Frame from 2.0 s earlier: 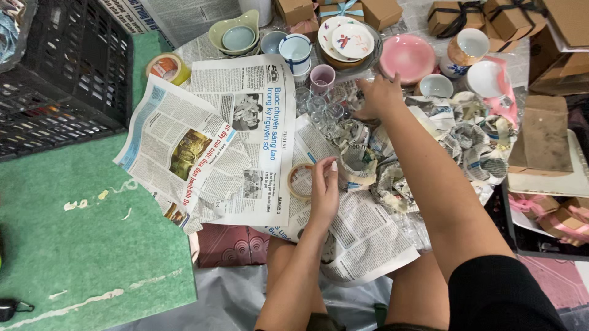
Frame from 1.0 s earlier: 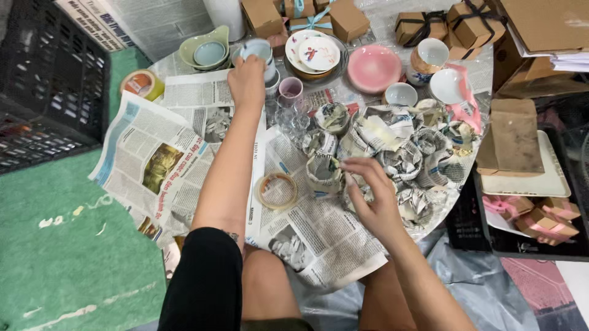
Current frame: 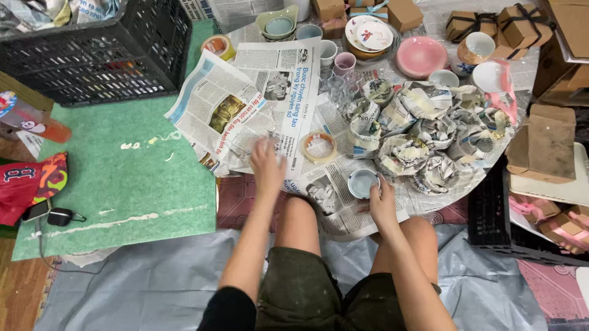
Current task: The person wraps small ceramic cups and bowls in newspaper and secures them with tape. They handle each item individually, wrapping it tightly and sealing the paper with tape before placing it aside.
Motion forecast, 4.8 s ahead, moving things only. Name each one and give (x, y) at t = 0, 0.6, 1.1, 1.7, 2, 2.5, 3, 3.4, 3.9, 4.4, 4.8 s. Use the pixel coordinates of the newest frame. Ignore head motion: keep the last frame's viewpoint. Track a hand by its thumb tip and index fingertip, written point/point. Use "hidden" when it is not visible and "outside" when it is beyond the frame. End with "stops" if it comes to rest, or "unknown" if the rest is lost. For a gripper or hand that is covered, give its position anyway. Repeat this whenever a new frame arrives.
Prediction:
small light-blue cup with dark rim: (363, 184) (364, 186) (362, 195) (368, 189) (332, 184) (316, 190) (310, 192) (310, 200) (314, 186) (327, 201) (320, 196)
newspaper sheet with red headline and blue stripe: (217, 110) (249, 114) (310, 137) (308, 141) (298, 175) (297, 172) (297, 193) (302, 211) (305, 202) (323, 202) (318, 199)
left hand: (284, 157)/(273, 139) (283, 146)/(278, 137) (340, 193)/(340, 179) (273, 191)/(273, 182) (253, 209)/(268, 197) (271, 205)/(284, 198) (276, 207)/(289, 198) (301, 203)/(319, 197) (305, 199)/(316, 190) (314, 207)/(324, 199) (308, 202)/(322, 193)
right hand: (373, 185)/(376, 175) (367, 196)/(374, 183) (367, 202)/(370, 189) (376, 196)/(377, 180) (343, 187)/(340, 173) (326, 194)/(322, 180) (323, 190)/(318, 175) (316, 207)/(318, 181) (336, 249)/(341, 245) (324, 215)/(334, 202) (329, 225)/(325, 208)

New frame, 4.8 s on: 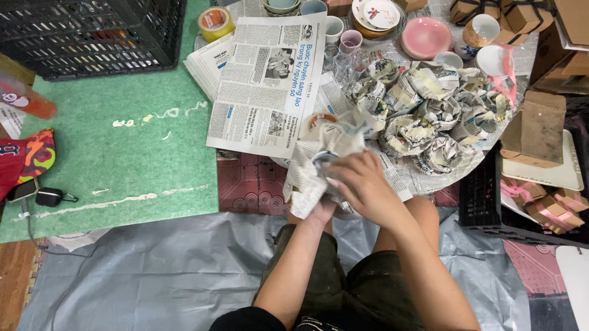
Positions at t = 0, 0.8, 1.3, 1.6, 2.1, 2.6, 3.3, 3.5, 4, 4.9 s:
small light-blue cup with dark rim: (325, 164) (337, 161) (347, 166) (348, 164) hidden hidden hidden hidden hidden hidden
newspaper sheet with red headline and blue stripe: (327, 161) (335, 162) (337, 166) (335, 170) (333, 163) (345, 161) (347, 162) (335, 153) (324, 152) (324, 153)
left hand: (311, 172)/(324, 164) (326, 170)/(338, 165) (324, 172)/(332, 166) (316, 171)/(313, 170) (343, 171)/(320, 150) (342, 176)/(335, 156) (343, 175)/(330, 157) (333, 172)/(327, 161) (328, 171)/(327, 163) (331, 173)/(332, 164)
right hand: (337, 184)/(334, 168) (353, 177)/(362, 173) (352, 193)/(351, 181) (358, 193)/(356, 181) (358, 190)/(359, 170) (360, 194)/(357, 180) (349, 180)/(368, 167) (359, 178)/(373, 163) (344, 188)/(350, 167) (346, 170)/(362, 150)

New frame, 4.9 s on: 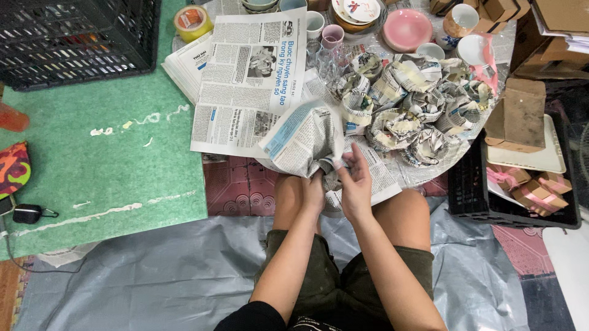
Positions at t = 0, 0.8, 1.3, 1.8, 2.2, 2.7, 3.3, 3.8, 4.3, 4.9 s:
newspaper sheet with red headline and blue stripe: (313, 149) (315, 147) (318, 146) (324, 146) (329, 153) (332, 152) (335, 155) (336, 151) (332, 150) (341, 152)
left hand: (321, 169)/(321, 160) (316, 162)/(317, 154) (321, 163)/(322, 155) (331, 163)/(324, 154) (338, 175)/(335, 163) (341, 179)/(339, 162) (335, 163)/(314, 146) (337, 167)/(325, 151) (333, 170)/(324, 153) (350, 172)/(332, 148)
right hand: (336, 165)/(351, 144) (337, 176)/(325, 157) (331, 171)/(327, 162) (346, 163)/(346, 150) (352, 167)/(349, 161) (352, 171)/(348, 161) (346, 167)/(348, 150) (344, 165)/(344, 154) (336, 178)/(347, 140) (348, 157)/(351, 139)

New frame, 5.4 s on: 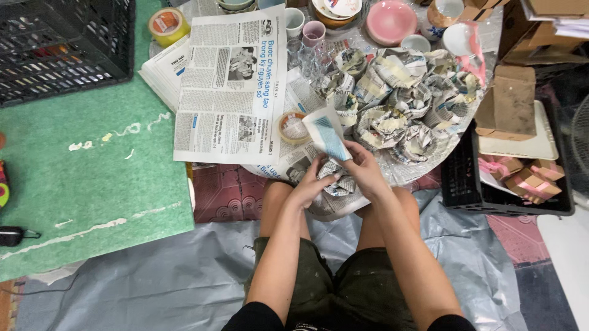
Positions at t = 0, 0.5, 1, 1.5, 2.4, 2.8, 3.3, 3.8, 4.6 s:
newspaper sheet with red headline and blue stripe: (334, 164) (330, 166) (331, 169) (338, 167) (343, 172) (340, 167) (326, 156) (327, 158) (333, 155)
left hand: (336, 176)/(327, 153) (340, 177)/(334, 162) (337, 177)/(332, 160) (341, 179)/(333, 163) (344, 180)/(338, 165) (345, 173)/(333, 155) (329, 158)/(322, 149) (333, 159)/(324, 149) (337, 164)/(324, 148)
right hand: (340, 160)/(338, 142) (339, 169)/(332, 141) (339, 165)/(337, 139) (346, 149)/(343, 143) (347, 155)/(348, 141) (342, 155)/(342, 145) (351, 166)/(350, 147) (349, 171)/(349, 160) (349, 170)/(347, 160)

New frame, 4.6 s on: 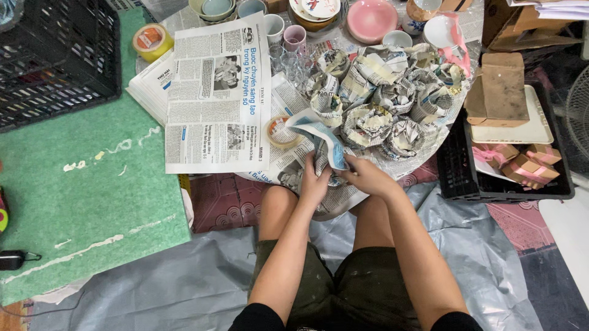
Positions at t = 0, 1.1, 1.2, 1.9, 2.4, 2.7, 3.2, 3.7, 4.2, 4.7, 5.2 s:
newspaper sheet with red headline and blue stripe: (326, 158) (333, 167) (334, 166) (329, 169) (326, 163) (328, 161) (341, 167) (331, 165) (298, 168) (305, 163) (318, 161)
torn newspaper scrap with blue stripe: hidden hidden hidden hidden hidden hidden hidden hidden (398, 147) (364, 124) (291, 117)
left hand: (330, 166)/(317, 152) (336, 176)/(328, 155) (341, 181)/(327, 154) (339, 176)/(328, 156) (329, 168)/(316, 150) (327, 165)/(322, 154) (336, 178)/(332, 161) (321, 178)/(326, 170) (283, 161)/(289, 149) (296, 156)/(297, 148) (311, 162)/(303, 153)
right hand: (342, 173)/(340, 162) (334, 160)/(331, 149) (333, 158)/(330, 150) (350, 172)/(346, 161) (343, 169)/(341, 157) (337, 175)/(338, 156) (349, 155)/(351, 143) (346, 164)/(347, 161) (411, 140)/(405, 128) (362, 114)/(368, 92) (325, 161)/(335, 138)

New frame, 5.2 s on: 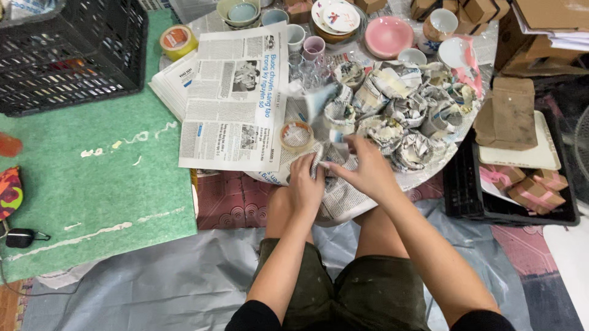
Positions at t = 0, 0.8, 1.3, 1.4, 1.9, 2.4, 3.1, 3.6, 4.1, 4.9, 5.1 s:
newspaper sheet with red headline and blue stripe: (328, 164) (346, 167) (347, 166) (346, 166) (346, 163) (346, 168) stops
left hand: (321, 164)/(313, 154) (339, 176)/(326, 156) (339, 172)/(334, 153) (344, 170)/(333, 154) (340, 168)/(334, 150) (341, 168)/(346, 154) (331, 165)/(336, 156) (333, 176)/(331, 151) (337, 177)/(333, 164) (293, 156)/(287, 140) (294, 155)/(291, 148)
right hand: (335, 164)/(347, 142) (366, 164)/(368, 164) (351, 174)/(365, 168) (348, 171)/(370, 160) (351, 169)/(354, 165) (349, 167)/(349, 162) (346, 168)/(347, 163) (354, 180)/(353, 170) (348, 180)/(354, 161) (336, 192)/(356, 167) (342, 190)/(363, 165)

